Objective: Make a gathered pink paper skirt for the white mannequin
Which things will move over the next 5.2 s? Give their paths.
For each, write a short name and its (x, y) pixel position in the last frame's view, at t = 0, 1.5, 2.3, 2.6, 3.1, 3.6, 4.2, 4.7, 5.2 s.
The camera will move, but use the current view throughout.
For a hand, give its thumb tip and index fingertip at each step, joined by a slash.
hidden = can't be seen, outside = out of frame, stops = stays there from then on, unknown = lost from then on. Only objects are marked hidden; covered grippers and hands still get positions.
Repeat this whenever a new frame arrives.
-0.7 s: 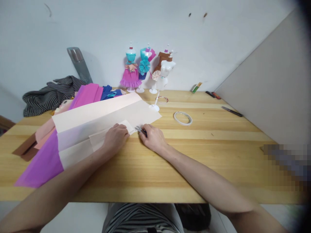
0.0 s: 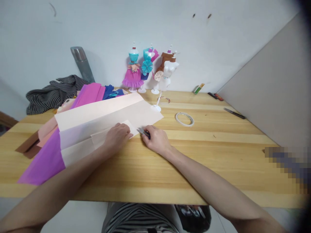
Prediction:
blue thread snips: (145, 133) (142, 134) (141, 132) stops
left hand: (130, 133)/(129, 136) (127, 130)/(127, 133) (128, 131)/(128, 133) (131, 134)/(128, 135) (132, 135)/(126, 123) (134, 138)/(125, 124) stops
right hand: (144, 134)/(144, 132) (142, 136)/(142, 133) (140, 134)/(140, 131) stops

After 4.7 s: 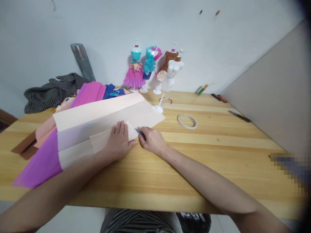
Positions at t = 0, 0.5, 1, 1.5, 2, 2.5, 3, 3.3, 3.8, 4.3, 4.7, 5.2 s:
blue thread snips: (141, 133) (140, 132) (140, 132) (140, 132) (138, 130) (138, 130) (138, 129) (137, 129) (137, 128) (137, 128) (137, 128) (135, 126)
right hand: (141, 135)/(140, 133) (139, 135)/(139, 132) (139, 134)/(139, 131) (139, 134)/(139, 131) (138, 132)/(138, 130) (139, 132)/(138, 128) (138, 133)/(137, 129) (138, 132)/(137, 128) (138, 132)/(137, 128) (138, 132)/(137, 128) (138, 132)/(136, 126) (137, 132)/(135, 126)

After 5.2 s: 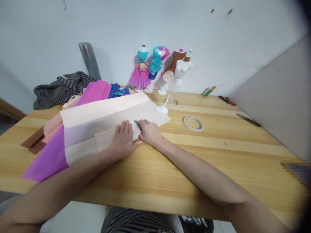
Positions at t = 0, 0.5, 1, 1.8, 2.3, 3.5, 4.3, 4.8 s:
large pale pink paper sheet: (110, 119) (110, 119) (110, 119) (110, 119) (110, 119) (108, 124) (76, 117) (67, 123)
small pale pink paper rectangle: (112, 135) (112, 135) (112, 135) (112, 135) (112, 135) (112, 135) (147, 147) (154, 142)
blue thread snips: (139, 126) (139, 125) (138, 125) (138, 124) (139, 125) (142, 135) (163, 139) (166, 134)
right hand: (142, 131)/(139, 125) (142, 131)/(140, 125) (141, 130)/(138, 124) (138, 128)/(137, 123) (138, 128)/(138, 124) (144, 136)/(140, 137) (163, 138)/(158, 140) (166, 132)/(159, 130)

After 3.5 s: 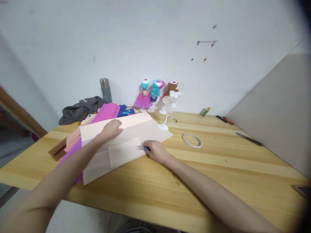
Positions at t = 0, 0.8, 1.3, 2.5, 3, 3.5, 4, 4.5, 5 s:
large pale pink paper sheet: (118, 138) (94, 131) (87, 135) (91, 135) stops
small pale pink paper rectangle: (126, 153) (149, 155) (155, 151) (176, 124) (177, 120) (183, 114) (194, 117) (189, 117) (190, 112)
blue thread snips: (146, 148) (165, 153) (167, 149) (182, 143) stops
left hand: (122, 130)/(121, 127) (88, 108)/(88, 108) (94, 117)/(92, 115) (167, 116)/(164, 118) (164, 111)/(162, 112) (163, 117)/(167, 115) (164, 116)/(161, 118) (163, 122)/(164, 123) (163, 117)/(162, 113)
right hand: (148, 150)/(144, 151) (166, 153)/(160, 155) (168, 148)/(162, 146) (176, 124)/(169, 124) (172, 121)/(175, 124) (188, 108)/(174, 118) (181, 121)/(179, 120) (190, 119)/(186, 117) (191, 116)/(189, 115)

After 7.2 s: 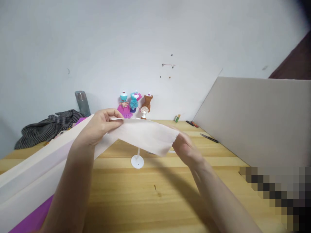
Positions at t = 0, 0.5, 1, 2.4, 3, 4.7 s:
small pale pink paper rectangle: (144, 135) (143, 132) (138, 134) (140, 132) (142, 131) (143, 127)
left hand: (125, 123)/(123, 122) (127, 127)/(127, 124) (119, 122)/(122, 116) (120, 125)/(121, 119) (124, 123)/(126, 114) (132, 125)/(128, 121)
right hand: (177, 143)/(160, 131) (164, 125)/(163, 129) (164, 133)/(163, 130) (165, 131)/(162, 130) (164, 132)/(162, 129) (161, 129)/(160, 122)

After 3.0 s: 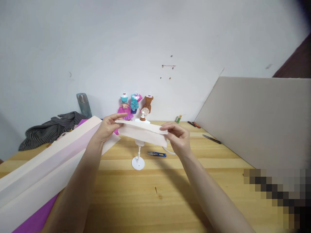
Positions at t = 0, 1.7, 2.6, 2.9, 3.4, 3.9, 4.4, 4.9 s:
small pale pink paper rectangle: (142, 133) (143, 129) (143, 133) (142, 134) (142, 135) (137, 137) (138, 138) (139, 134)
left hand: (124, 125)/(127, 115) (132, 127)/(129, 123) (131, 131)/(128, 125) (132, 130)/(128, 124) (130, 131)/(128, 125) (122, 131)/(121, 129) (127, 127)/(128, 124) (125, 122)/(129, 120)
right hand: (164, 133)/(163, 130) (161, 131)/(160, 123) (160, 132)/(159, 129) (156, 135)/(155, 129) (157, 135)/(156, 133) (157, 138)/(156, 135) (159, 132)/(159, 131) (161, 130)/(159, 130)

